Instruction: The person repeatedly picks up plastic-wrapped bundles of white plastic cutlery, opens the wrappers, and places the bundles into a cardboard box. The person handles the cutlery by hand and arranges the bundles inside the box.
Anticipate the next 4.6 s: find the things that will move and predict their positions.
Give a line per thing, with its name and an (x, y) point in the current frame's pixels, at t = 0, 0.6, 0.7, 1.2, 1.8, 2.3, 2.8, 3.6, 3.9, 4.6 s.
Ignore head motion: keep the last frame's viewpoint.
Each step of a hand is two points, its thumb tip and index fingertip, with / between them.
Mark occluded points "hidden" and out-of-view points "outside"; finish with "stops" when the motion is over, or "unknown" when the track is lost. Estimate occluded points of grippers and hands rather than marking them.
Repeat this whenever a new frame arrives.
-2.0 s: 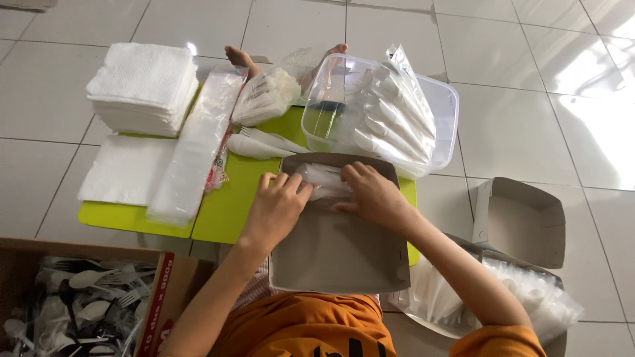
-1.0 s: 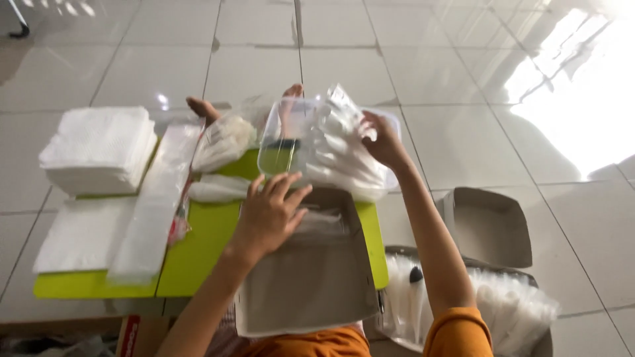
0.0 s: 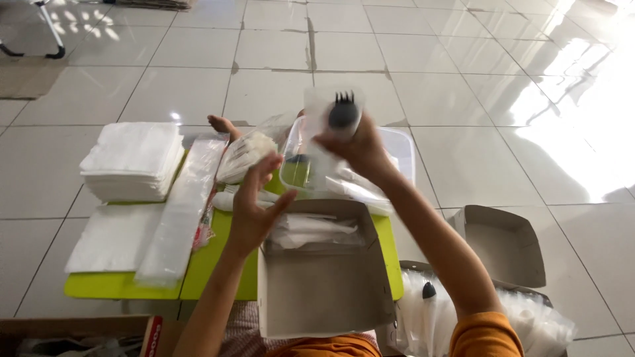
wrapped black cutlery bundle with napkin: (340, 119) (217, 242) (217, 261) (239, 293) (241, 285) (257, 283) (275, 282) (293, 289) (286, 294) (295, 287)
paper-wrapped toothpick: hidden hidden hidden hidden (268, 140) (310, 165) (360, 237) (361, 259) (337, 269) (306, 279)
left hand: (299, 193)/(278, 157) (204, 260)/(211, 249) (204, 278)/(211, 265) (227, 306)/(235, 291) (228, 301)/(234, 286) (238, 307)/(244, 287) (259, 293)/(273, 275) (268, 306)/(282, 289) (264, 304)/(278, 290) (271, 305)/(287, 284)
right hand: (314, 138)/(328, 130) (286, 143)/(284, 150) (273, 150)/(286, 109) (280, 155)/(280, 145) (272, 142)/(271, 139) (322, 159)/(323, 159) (396, 245)/(400, 241) (397, 260)/(403, 254) (376, 262)/(379, 256) (318, 282)/(299, 283)

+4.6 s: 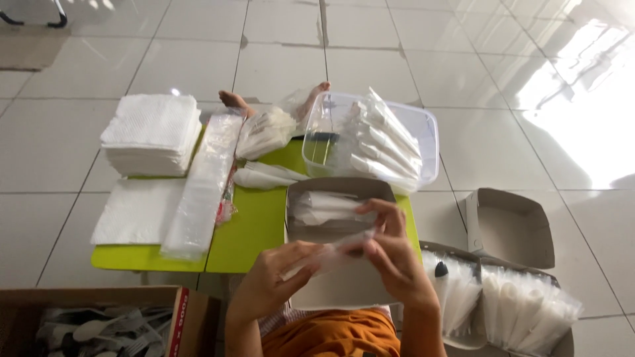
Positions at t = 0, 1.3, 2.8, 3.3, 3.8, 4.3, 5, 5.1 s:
wrapped black cutlery bundle with napkin: (330, 255) (341, 198) (335, 191) stops
wrapped white cutlery bundle with napkin: hidden hidden (394, 112) (342, 152) (275, 232) (256, 241) (279, 241) (280, 239)
left hand: (316, 268)/(328, 250) (328, 200)/(333, 188) (343, 178)/(336, 151) (349, 152)/(342, 134) (268, 214)/(260, 212) (247, 219)/(246, 208) (265, 217)/(269, 208) (265, 218)/(271, 208)
right hand: (366, 246)/(341, 249) (348, 198)/(340, 187) (408, 139)/(412, 116) (337, 183)/(336, 168) (313, 124)/(308, 109) (280, 134)/(276, 119) (294, 98)/(300, 102) (305, 89)/(304, 88)

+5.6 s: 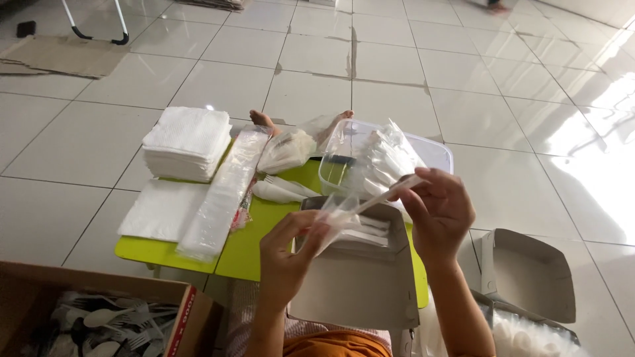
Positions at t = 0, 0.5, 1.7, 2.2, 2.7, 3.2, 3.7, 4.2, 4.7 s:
wrapped white cutlery bundle with napkin: (325, 228) (349, 237) (342, 244) (335, 242) (351, 255) (331, 261) (341, 272) (344, 276) (344, 271)
paper-wrapped toothpick: (385, 195) (361, 219) hidden hidden hidden (358, 250) (366, 273) (354, 269) (351, 265)
left hand: (325, 228)/(328, 218) (358, 236)/(355, 221) (354, 242)/(356, 227) (345, 243)/(343, 223) (332, 240)/(338, 227) (277, 213)/(316, 190) (316, 257)/(329, 224) (309, 260)/(329, 243) (301, 280)/(330, 259)
right hand: (402, 193)/(417, 175) (380, 216)/(382, 210) (350, 244)/(338, 244) (333, 265)/(330, 240) (371, 259)/(355, 232) (372, 262)/(361, 242) (381, 262)/(368, 248) (378, 267)/(367, 256) (382, 284)/(371, 272)

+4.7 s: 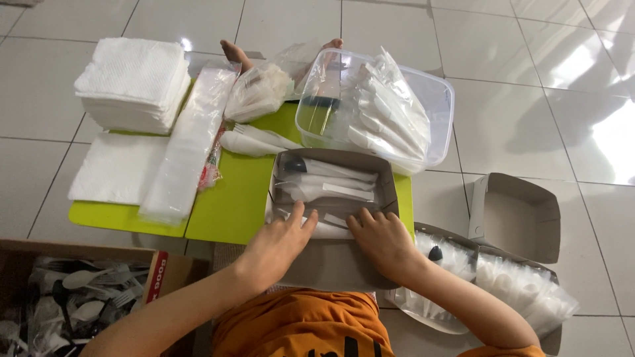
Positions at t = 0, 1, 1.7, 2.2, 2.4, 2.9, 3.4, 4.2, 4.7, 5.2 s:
wrapped white cutlery bundle with napkin: hidden (411, 72) (223, 138) (237, 219) (243, 217) (256, 218) (256, 225) (256, 223) (262, 222) (258, 210)
paper-wrapped toothpick: hidden hidden hidden hidden hidden hidden (256, 80) (257, 85) (260, 76) (298, 64)
left hand: (279, 243)/(311, 219) (345, 147)/(352, 113) (208, 141)/(206, 137) (223, 202)/(229, 192) (226, 198)/(233, 186) (241, 199)/(248, 186) (248, 201)/(255, 192) (244, 207)/(249, 195) (249, 207)/(253, 194) (240, 197)/(252, 193)
right hand: (369, 240)/(357, 228) (414, 88)/(420, 74) (327, 78)/(335, 66) (268, 107)/(262, 80) (274, 83)/(264, 89) (264, 90)/(256, 92) (265, 67)/(264, 66) (279, 75)/(277, 75) (269, 67)/(273, 66) (321, 70)/(320, 61)

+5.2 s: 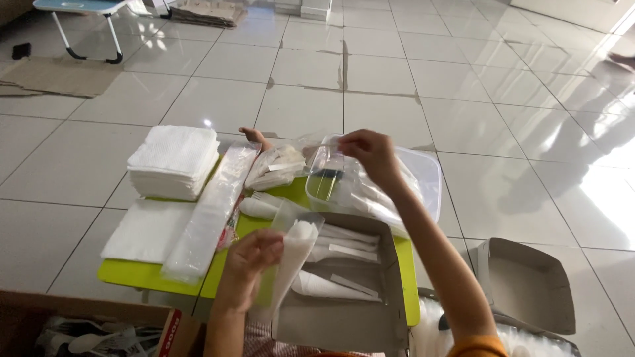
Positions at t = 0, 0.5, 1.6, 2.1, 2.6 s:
wrapped white cutlery bundle with napkin: (292, 260) (302, 253) (328, 249) (334, 249) (336, 245)
paper-wrapped toothpick: (322, 145) (355, 203) (337, 226) (344, 233) hidden
left hand: (278, 248)/(287, 245) (295, 247)/(301, 242) (323, 246)/(327, 236) (332, 248)/(334, 239) (335, 250)/(333, 233)
right hand: (340, 149)/(340, 142) (389, 196)/(386, 190) (358, 228)/(355, 218) (356, 238)/(348, 231) (353, 259)/(337, 233)

